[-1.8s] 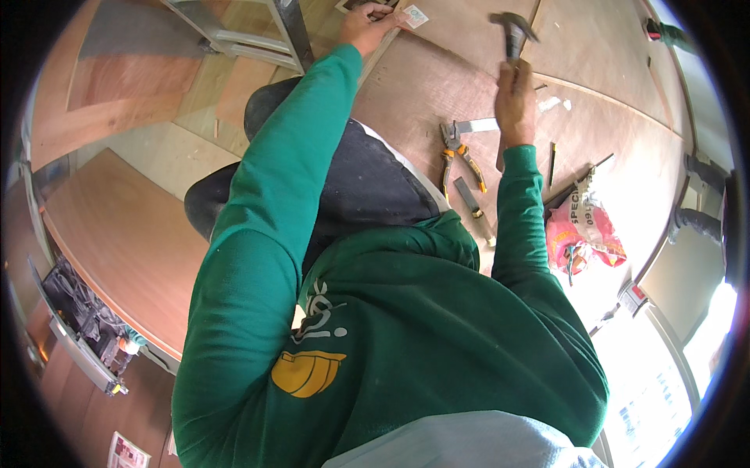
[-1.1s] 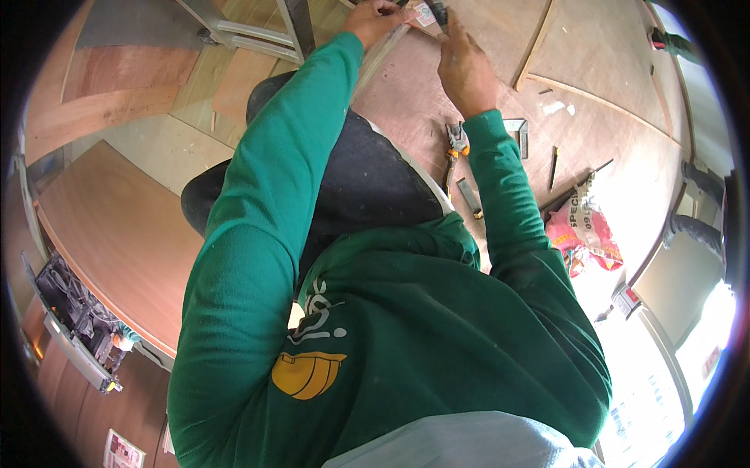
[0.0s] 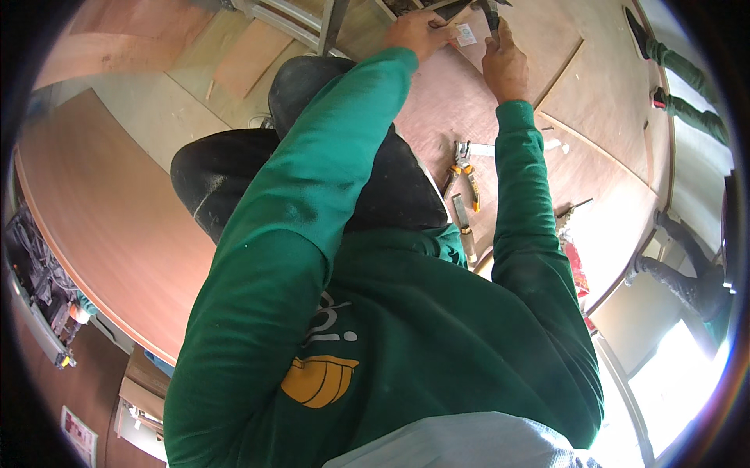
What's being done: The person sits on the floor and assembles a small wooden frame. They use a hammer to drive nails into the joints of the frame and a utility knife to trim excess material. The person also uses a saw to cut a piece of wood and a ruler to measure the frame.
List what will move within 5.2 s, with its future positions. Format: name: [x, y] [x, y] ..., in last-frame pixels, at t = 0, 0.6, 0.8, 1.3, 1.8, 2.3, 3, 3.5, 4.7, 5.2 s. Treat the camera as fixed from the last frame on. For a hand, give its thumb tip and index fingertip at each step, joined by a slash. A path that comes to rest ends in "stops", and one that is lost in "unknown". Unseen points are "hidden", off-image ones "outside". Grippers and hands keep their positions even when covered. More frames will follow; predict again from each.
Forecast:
claw hammer with wooden handle: [498, 41] [502, 42] [502, 42] [501, 41] [499, 44] [499, 39] [498, 57] [475, 65] [477, 69] [486, 69]
small plywood panel with edge trim: [525, 44] [526, 40] [526, 40] [527, 45] [530, 47] [528, 44] [518, 52] [515, 56] [520, 53] [522, 48]
left hand: [456, 35]/[442, 25] [450, 35]/[439, 29] [453, 34]/[438, 28] [450, 31]/[437, 26] [450, 28]/[439, 21] stops
right hand: [490, 40]/[502, 23] [496, 37]/[506, 16] [497, 36]/[506, 15] [496, 37]/[506, 17] [492, 36]/[504, 17] [491, 35]/[504, 16] [490, 50]/[505, 30] [469, 60]/[487, 38] [469, 63]/[488, 44] [478, 59]/[498, 41]

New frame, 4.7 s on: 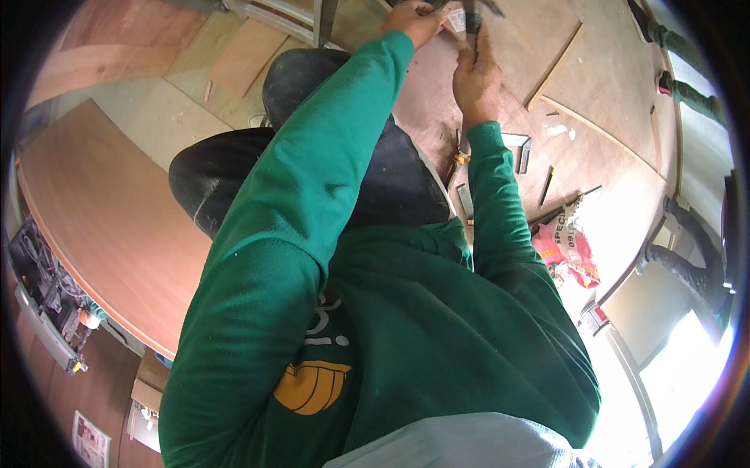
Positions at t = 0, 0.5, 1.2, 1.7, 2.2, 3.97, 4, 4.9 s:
claw hammer with wooden handle: [473, 53] [476, 54] [476, 50] [467, 34] [463, 43] stops
left hand: [443, 11]/[428, 10] [440, 11]/[430, 10] [445, 15]/[430, 12] [445, 14]/[430, 12] [447, 16]/[431, 12] [448, 6]/[441, 17] stops
right hand: [465, 47]/[484, 27] [473, 42]/[493, 22] [474, 44]/[494, 22] [474, 39]/[488, 11] [477, 46]/[494, 17] [473, 47]/[482, 16] stops

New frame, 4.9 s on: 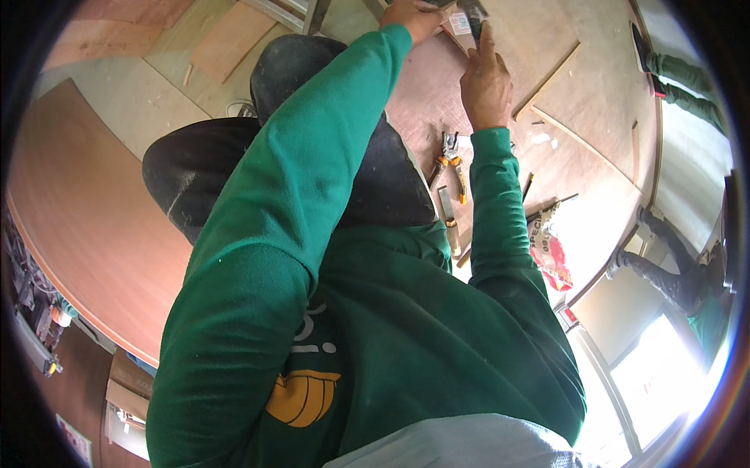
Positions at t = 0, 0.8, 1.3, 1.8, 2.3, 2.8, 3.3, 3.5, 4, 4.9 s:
claw hammer with wooden handle: [482, 54] [472, 56] [491, 61] [512, 216] [527, 230] [538, 267] stops
small plywood panel with edge trim: [520, 44] [519, 44] [522, 46] [511, 47] [499, 48] [528, 82] [563, 106] [570, 108] [583, 111] [592, 79]
left hand: [452, 10]/[441, 17] [450, 11]/[440, 19] [445, 14]/[439, 15] [456, 14]/[438, 2] [441, 21]/[430, 26] [485, 80]/[493, 77] [553, 113]/[562, 108] [571, 119]/[579, 114] [588, 110]/[597, 105] [554, 27]/outside
right hand: [474, 56]/[488, 26] [472, 55]/[486, 24] [484, 65]/[501, 38] [513, 178]/[507, 183] [511, 176]/[525, 179] [536, 142]/[527, 137] [557, 153]/[545, 152] [563, 154]/[550, 155] [579, 154]/[566, 150] [619, 135]/[609, 122]

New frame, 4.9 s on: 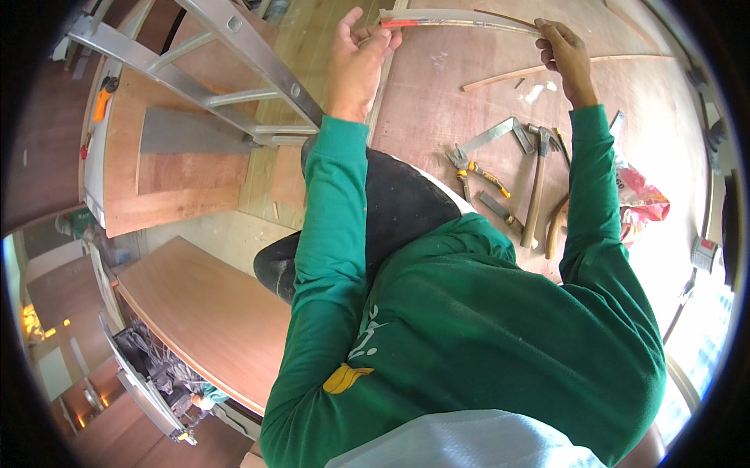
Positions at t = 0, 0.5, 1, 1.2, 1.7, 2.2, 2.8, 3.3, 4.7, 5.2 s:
small plywood panel with edge trim: [461, 18] [420, 51] [421, 62] [423, 67] [401, 57] [342, 135] [311, 217] [325, 233] [311, 227] [330, 202]
long thin wooden strip: [574, 61] [574, 61] [574, 61] [574, 61] [574, 61] [574, 61] [574, 61] [574, 61] [562, 62] [444, 39]
left hand: [382, 33]/[371, 17] [347, 82]/[344, 90] [375, 88]/[371, 98] [373, 84]/[367, 94] [336, 79]/[338, 84] [255, 179]/[255, 175] [242, 217]/[244, 226] [259, 211]/[254, 225] [236, 182]/[239, 184] [243, 213]/[253, 212]
right hand: [540, 22]/[531, 22] [485, 73]/[485, 64] [473, 97]/[472, 83] [471, 98]/[472, 83] [468, 122]/[473, 84] [409, 131]/[407, 118] [377, 246]/[378, 243] [388, 206]/[384, 199] [498, 75]/[494, 69] [350, 59]/[339, 52]

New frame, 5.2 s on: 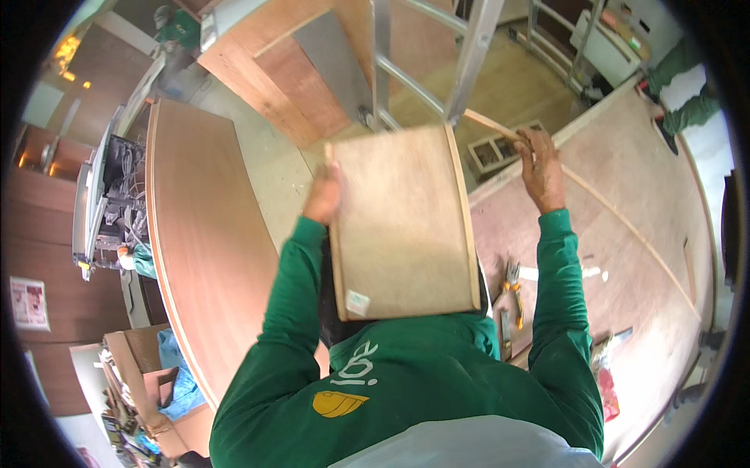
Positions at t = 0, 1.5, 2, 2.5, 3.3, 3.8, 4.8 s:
small plywood panel with edge trim: [401, 220] [413, 229] [415, 233] [418, 233] [427, 232] stops
long thin wooden strip: [604, 201] [542, 180] [521, 157] [526, 159] [548, 168] [534, 167] [549, 192]
left hand: [334, 161]/[335, 168] [410, 148]/[407, 140] [433, 147]/[432, 140] [437, 147]/[434, 142] [444, 154]/[438, 146] [452, 154]/[446, 140] [478, 159]/[478, 149]
right hand: [524, 147]/[522, 134] [531, 177]/[530, 165] [512, 152]/[510, 139] [515, 155]/[512, 144] [512, 164]/[511, 154] [522, 163]/[522, 151] [539, 186]/[537, 173]

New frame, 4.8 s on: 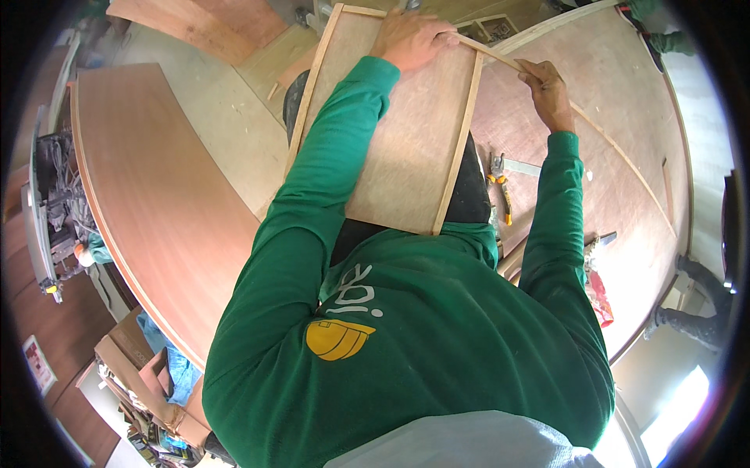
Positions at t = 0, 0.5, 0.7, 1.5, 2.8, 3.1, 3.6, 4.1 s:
small plywood panel with edge trim: [393, 126] [391, 120] [382, 119] [373, 113] [362, 121] [368, 117] stops
long thin wooden strip: [539, 80] [541, 76] [544, 74] [432, 26] [560, 73] [532, 52] [491, 43] [524, 53]
dark pencil with yellow end: hidden hidden hidden [569, 221] [593, 202] [538, 38] [491, 20] hidden
left hand: [451, 40]/[449, 30] [445, 28]/[442, 26] [443, 25]/[437, 25] [416, 21]/[414, 14] [402, 19]/[398, 17] [413, 20]/[407, 13] stops
right hand: [521, 74]/[518, 61] [518, 66]/[517, 53] [523, 63]/[529, 47] [539, 191]/[541, 188] [579, 194]/[575, 196] [506, 34]/[503, 32] [467, 20]/[464, 21] [467, 19]/[466, 23]

